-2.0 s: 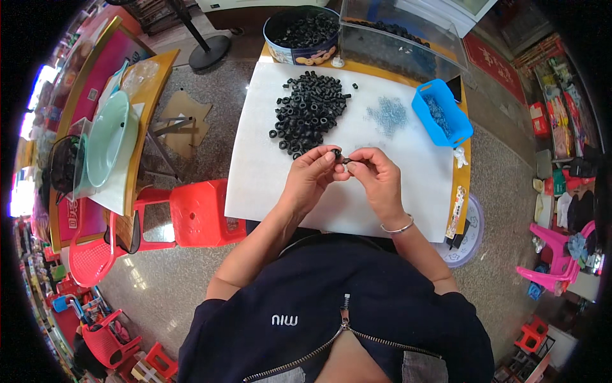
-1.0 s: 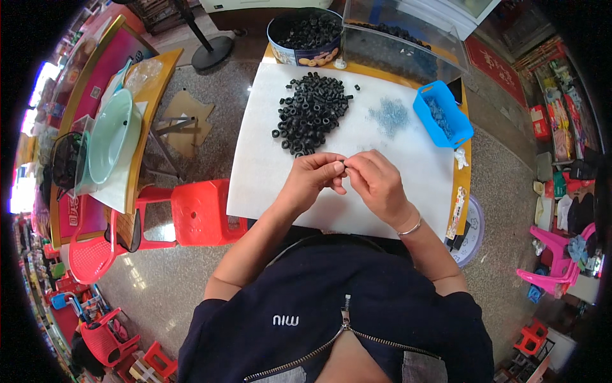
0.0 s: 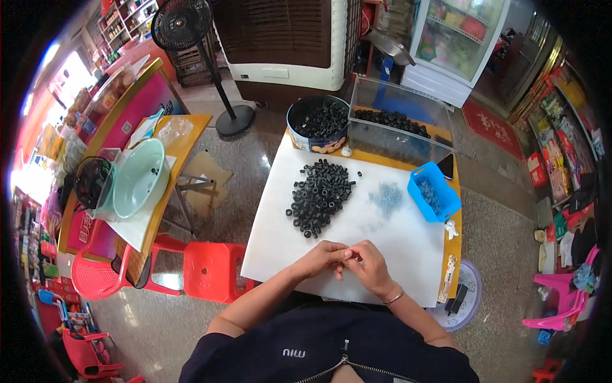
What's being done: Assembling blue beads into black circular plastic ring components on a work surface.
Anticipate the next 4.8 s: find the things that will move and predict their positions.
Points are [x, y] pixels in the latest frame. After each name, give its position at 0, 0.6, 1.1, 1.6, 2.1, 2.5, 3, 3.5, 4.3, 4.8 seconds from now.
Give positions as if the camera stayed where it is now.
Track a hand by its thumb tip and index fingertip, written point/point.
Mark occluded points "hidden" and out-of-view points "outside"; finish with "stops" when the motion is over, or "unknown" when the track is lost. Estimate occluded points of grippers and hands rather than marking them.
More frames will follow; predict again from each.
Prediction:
black plastic ring: hidden hidden hidden [345, 244] [346, 241] [345, 239] [348, 232] stops
left hand: [351, 251]/[356, 259] [350, 244]/[353, 254] [341, 239]/[350, 249] [339, 240]/[349, 246] [340, 238]/[349, 239] [341, 233]/[350, 234] [342, 228]/[352, 229] stops
right hand: [350, 259]/[351, 252] [348, 248]/[342, 240] [348, 250]/[346, 242] [350, 248]/[346, 240] [352, 245]/[346, 235] [355, 238]/[350, 231] [358, 234]/[355, 229] stops

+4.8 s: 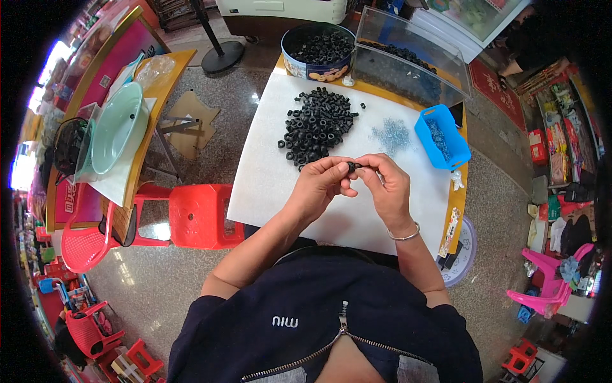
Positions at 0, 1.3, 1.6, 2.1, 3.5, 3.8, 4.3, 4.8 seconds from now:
black plastic ring: [351, 167] hidden hidden hidden [399, 104] hidden hidden hidden
left hand: [343, 163]/[353, 163] [341, 177]/[347, 178] [339, 172]/[343, 181] [346, 174]/[351, 185] [336, 177]/[347, 178] [334, 173]/[347, 174] [339, 186]/[348, 187] [327, 168]/[340, 171]
right hand: [364, 169]/[359, 162] [346, 184]/[343, 176] [342, 174]/[334, 166] [349, 170]/[341, 168] [398, 110]/[399, 100] [407, 48]/[414, 37] [321, 162]/[316, 149] [340, 172]/[337, 161]

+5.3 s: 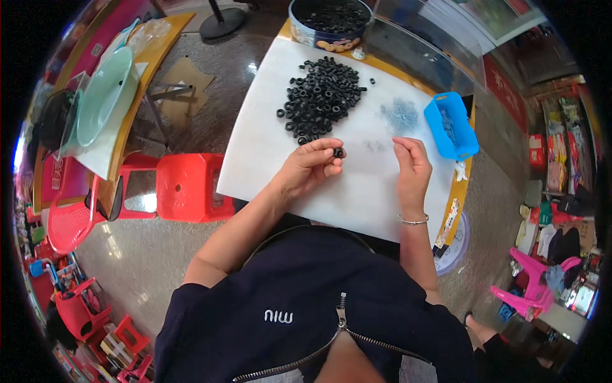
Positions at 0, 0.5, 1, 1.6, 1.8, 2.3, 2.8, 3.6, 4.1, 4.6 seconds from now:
black plastic ring: [338, 152] [335, 155] [340, 156] [341, 162] [341, 168] [338, 161] [333, 149] [336, 151] [338, 154] hidden
small black plastic insert: hidden hidden hidden hidden hidden [337, 129] [344, 144] [341, 152] hidden hidden
left hand: [330, 149]/[339, 144] [328, 153]/[334, 148] [332, 154]/[340, 149] [334, 161]/[343, 157] [333, 165]/[343, 160] [330, 158]/[339, 153] [324, 147]/[332, 140] [327, 150]/[334, 142] [331, 153]/[337, 146] [342, 157]/[349, 152]
right hand: [396, 148]/[395, 141] [374, 153]/[376, 148] [357, 161]/[360, 159] [345, 163]/[352, 163] [351, 142]/[353, 142] [337, 135]/[339, 131] [346, 149]/[343, 140] [348, 154]/[345, 148] [346, 158]/[345, 151] [350, 160]/[346, 152]

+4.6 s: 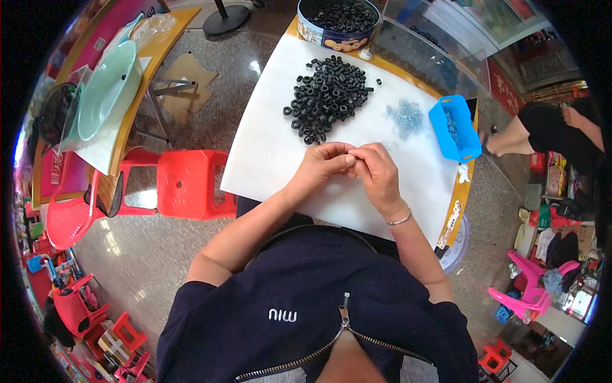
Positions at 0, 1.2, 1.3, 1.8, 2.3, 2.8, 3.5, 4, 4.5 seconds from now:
left hand: [350, 157]/[356, 152] [343, 152]/[354, 153] [345, 153]/[355, 153] [344, 152]/[352, 146] [345, 150]/[353, 144] stops
right hand: [358, 160]/[354, 152] [351, 160]/[345, 147] [352, 163]/[346, 149] [367, 154]/[361, 145] [372, 151]/[368, 139] [370, 153]/[371, 141] [375, 152]/[373, 143] [375, 153]/[372, 144] [372, 155]/[367, 145]

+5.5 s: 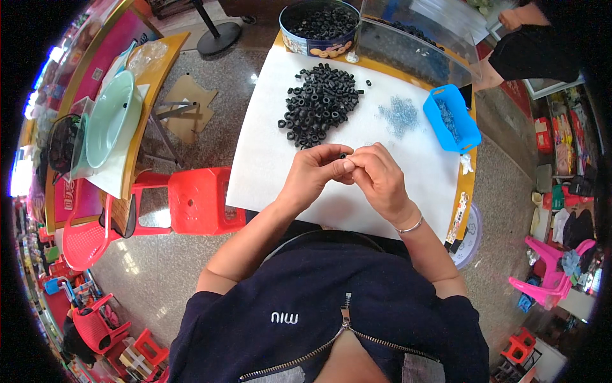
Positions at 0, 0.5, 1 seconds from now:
left hand: [350, 161]/[354, 153] [348, 162]/[356, 170] [349, 156]/[358, 169]
right hand: [356, 167]/[354, 161] [352, 168]/[352, 157] [347, 160]/[338, 157]

